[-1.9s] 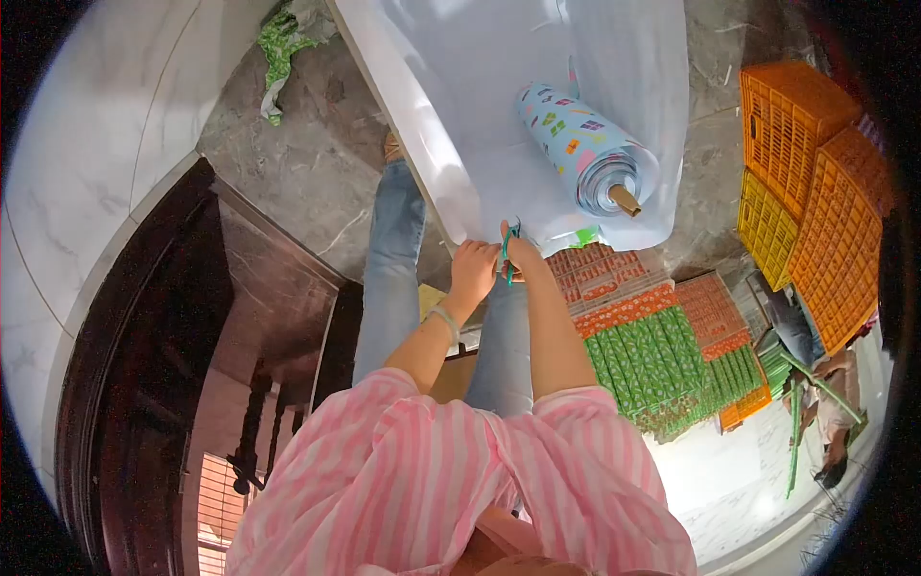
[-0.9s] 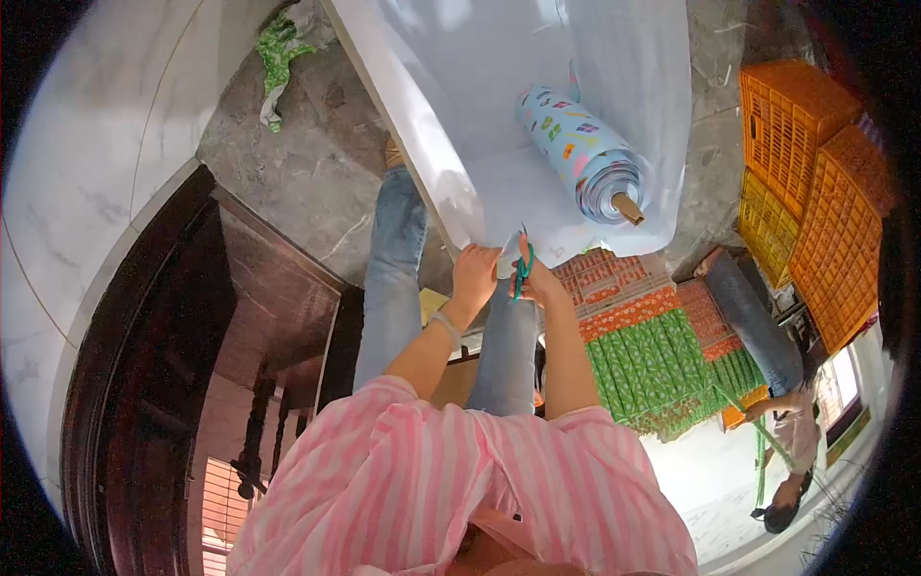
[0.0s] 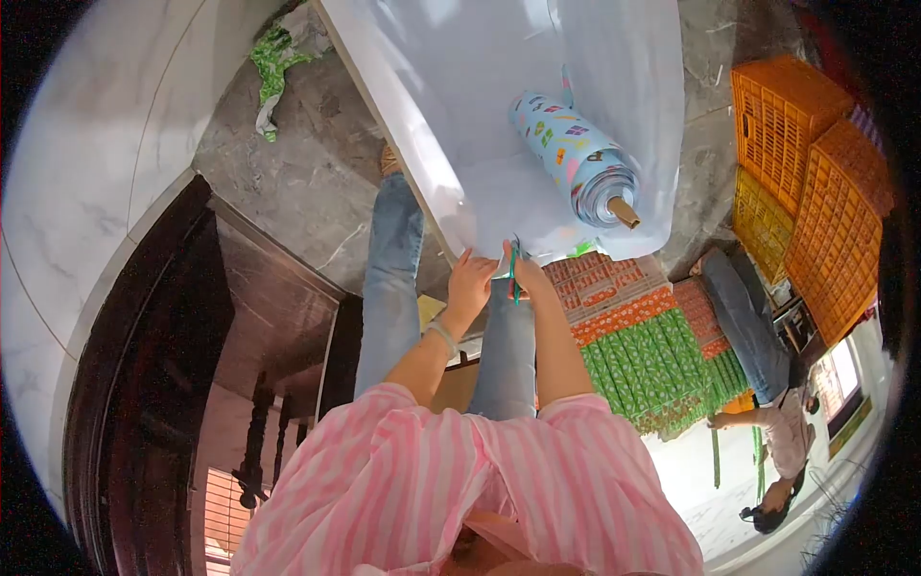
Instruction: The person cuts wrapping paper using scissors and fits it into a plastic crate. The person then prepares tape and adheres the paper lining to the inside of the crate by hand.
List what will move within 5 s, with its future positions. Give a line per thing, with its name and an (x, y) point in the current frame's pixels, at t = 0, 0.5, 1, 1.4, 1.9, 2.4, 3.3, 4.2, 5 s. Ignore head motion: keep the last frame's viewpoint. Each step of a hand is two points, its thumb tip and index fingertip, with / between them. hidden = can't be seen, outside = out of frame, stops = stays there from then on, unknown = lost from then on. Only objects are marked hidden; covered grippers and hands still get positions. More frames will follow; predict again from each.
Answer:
teal-handled scissors: (514, 268) (501, 257) (512, 256) (504, 255) (509, 258) (507, 255) (500, 255) (501, 248) (514, 256)
left hand: (488, 272)/(496, 263) (485, 270)/(494, 262) (483, 272)/(494, 264) (485, 274)/(496, 263) (482, 277)/(493, 265) (477, 263)/(483, 258) (477, 265)/(485, 258) (475, 270)/(482, 263) (473, 261)/(476, 258)
right hand: (505, 240)/(507, 278) (492, 234)/(496, 266) (501, 229)/(505, 259) (494, 230)/(501, 261) (500, 230)/(499, 260) (500, 229)/(499, 258) (494, 223)/(490, 256) (491, 224)/(497, 244) (507, 224)/(505, 257)

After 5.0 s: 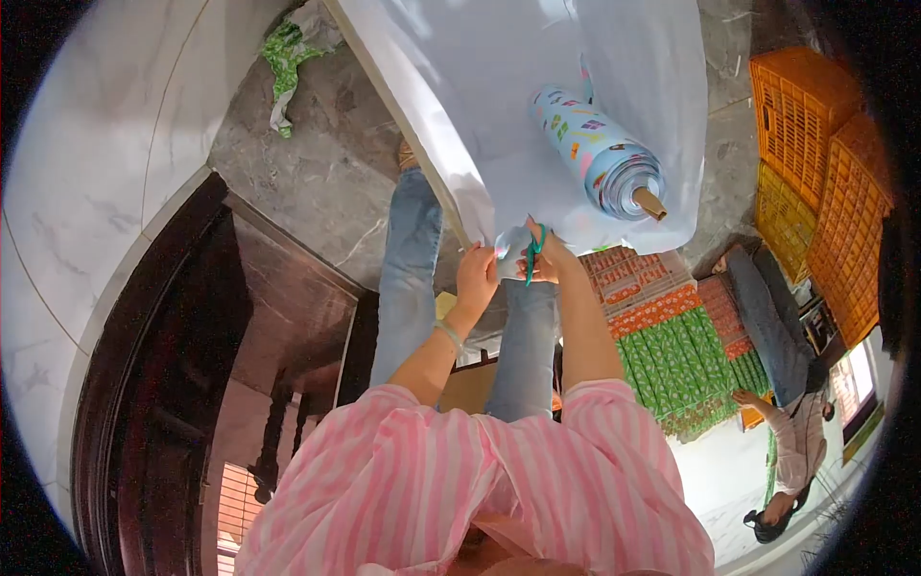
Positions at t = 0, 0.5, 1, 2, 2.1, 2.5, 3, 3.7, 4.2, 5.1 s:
teal-handled scissors: (535, 251) (535, 247) (544, 236) (545, 206) (544, 202) (539, 185) (534, 167) (521, 147) (547, 218) (683, 448)
white-backed wrapping paper sheet: (505, 104) (504, 103) (507, 106) (506, 109) (506, 106) (502, 100) (498, 95) (503, 96) (517, 94) (600, 96)
left hand: (493, 255)/(496, 253) (503, 266)/(516, 257) (518, 271)/(530, 259) (517, 267)/(529, 256) (516, 267)/(529, 256) (516, 269)/(526, 259) (516, 273)/(524, 258) (516, 278)/(526, 258) (541, 299)/(541, 298) (541, 285)/(548, 272)
right hand: (528, 217)/(527, 251) (527, 213)/(522, 251) (532, 205)/(529, 235) (533, 172)/(539, 206) (531, 169)/(541, 203) (525, 158)/(534, 190) (521, 146)/(529, 168) (508, 155)/(522, 161) (541, 228)/(553, 202) (691, 447)/(703, 445)

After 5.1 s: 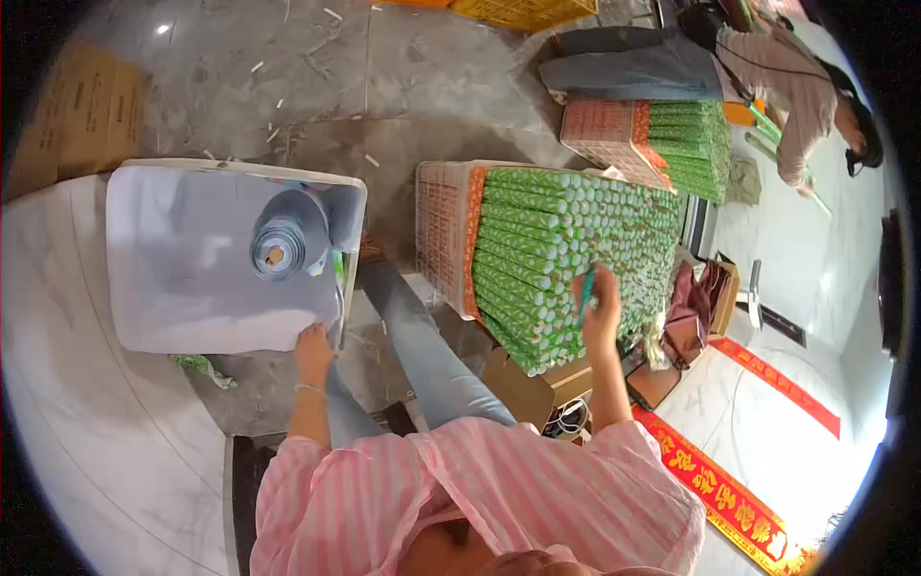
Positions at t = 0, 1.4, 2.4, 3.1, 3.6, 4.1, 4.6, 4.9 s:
teal-handled scissors: (586, 289) (559, 264) stops
white-backed wrapping paper sheet: (216, 256) (221, 278) (232, 279) (241, 279) (243, 281) (252, 286) stops
left hand: (329, 339)/(327, 327) (296, 343)/(294, 337) (302, 355)/(302, 354) (301, 357)/(301, 358) stops
right hand: (576, 286)/(592, 265) (340, 330)/(335, 329) (272, 332)/(275, 322) (309, 325)/(309, 317) (310, 311)/(314, 308) (316, 300)/(316, 296) stops

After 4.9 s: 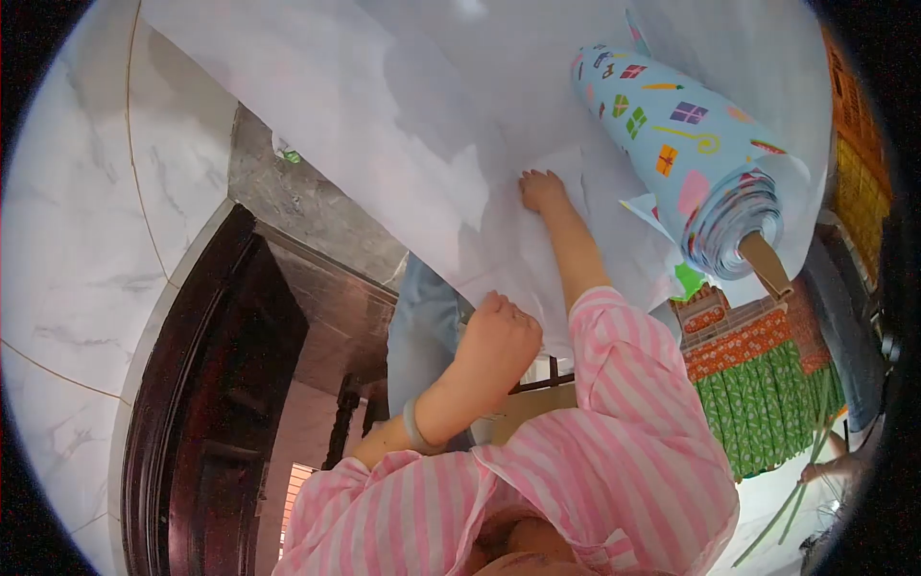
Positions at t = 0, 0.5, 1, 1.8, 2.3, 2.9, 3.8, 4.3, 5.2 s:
white-backed wrapping paper sheet: (497, 98) (510, 103) (545, 101) (561, 104) (553, 98) (551, 96) (534, 91) (514, 89) (531, 91)
left hand: (516, 339)/(514, 328) (512, 340)/(510, 341) (514, 332)/(511, 337) (511, 334)/(506, 339) (520, 334)/(518, 323) (525, 330)/(521, 316) (531, 339)/(527, 320) (526, 335)/(527, 311) (533, 345)/(529, 326)
right hand: (527, 190)/(524, 183) (537, 208)/(533, 202) (539, 260)/(536, 251) (540, 278)/(533, 255) (536, 288)/(533, 263) (533, 289)/(537, 264) (522, 243)/(529, 220) (545, 186)/(551, 170) (542, 203)/(542, 186)

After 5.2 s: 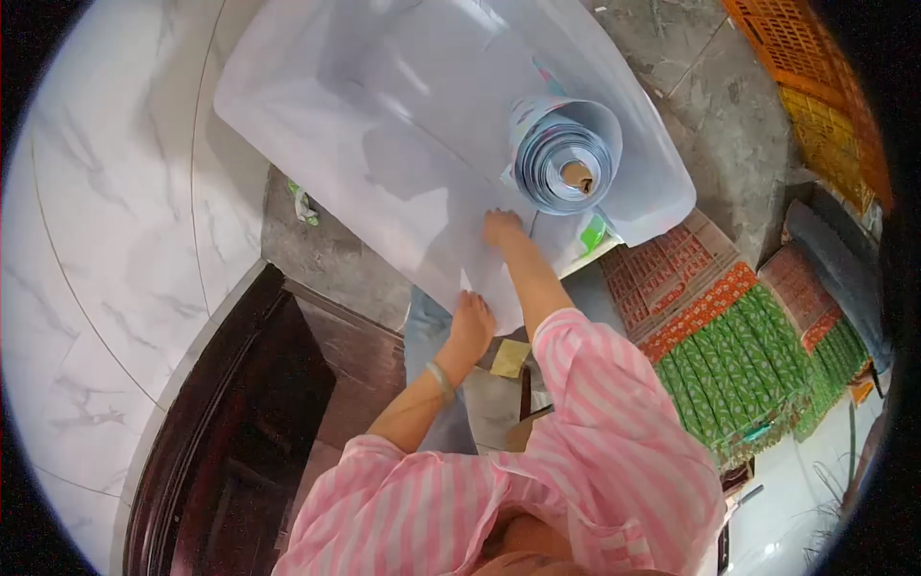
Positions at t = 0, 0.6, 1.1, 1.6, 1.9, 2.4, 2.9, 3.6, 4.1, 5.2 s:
white-backed wrapping paper sheet: (439, 141) (435, 139) (437, 135) (434, 134) (446, 127) (444, 106) stops
left hand: (482, 322)/(479, 309) (481, 325)/(481, 303) (482, 323)/(482, 303) (470, 291)/(493, 280) (498, 331)/(498, 311) (477, 391)/(475, 362) (434, 417)/(430, 391) (449, 431)/(449, 412) (371, 456)/(374, 439) outside
right hand: (489, 225)/(491, 213) (457, 196)/(460, 192) (453, 185)/(457, 186) (433, 169)/(437, 168) (455, 218)/(459, 210) (666, 457)/(667, 439) (770, 466)/(786, 463) (647, 285)/(664, 251) (562, 377)/(575, 359) (520, 515)/(524, 508)

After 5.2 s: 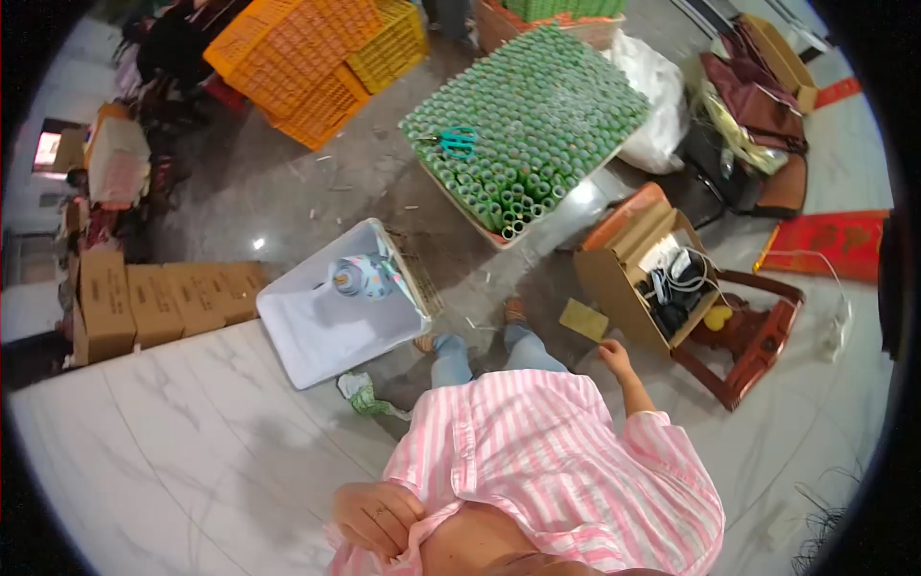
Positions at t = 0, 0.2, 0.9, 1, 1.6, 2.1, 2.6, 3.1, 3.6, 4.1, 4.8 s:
left hand: (414, 528)/(426, 523) (443, 559)/(452, 551) (291, 574)/(304, 571) (275, 558)/(285, 555) (259, 455)/(265, 451) (275, 488)/(282, 480) (229, 462)/(234, 456) (319, 383)/(323, 378) (381, 402)/(383, 397) (369, 294)/(381, 291) unknown
right hand: (599, 347)/(599, 342) (604, 334)/(604, 329) (487, 263)/(487, 254) (477, 236)/(478, 221) (450, 157)/(435, 138) (445, 154)/(437, 134) (384, 199)/(382, 194) (340, 262)/(349, 265) (342, 276)/(341, 274) (361, 269)/(360, 269) (374, 301)/(376, 304)

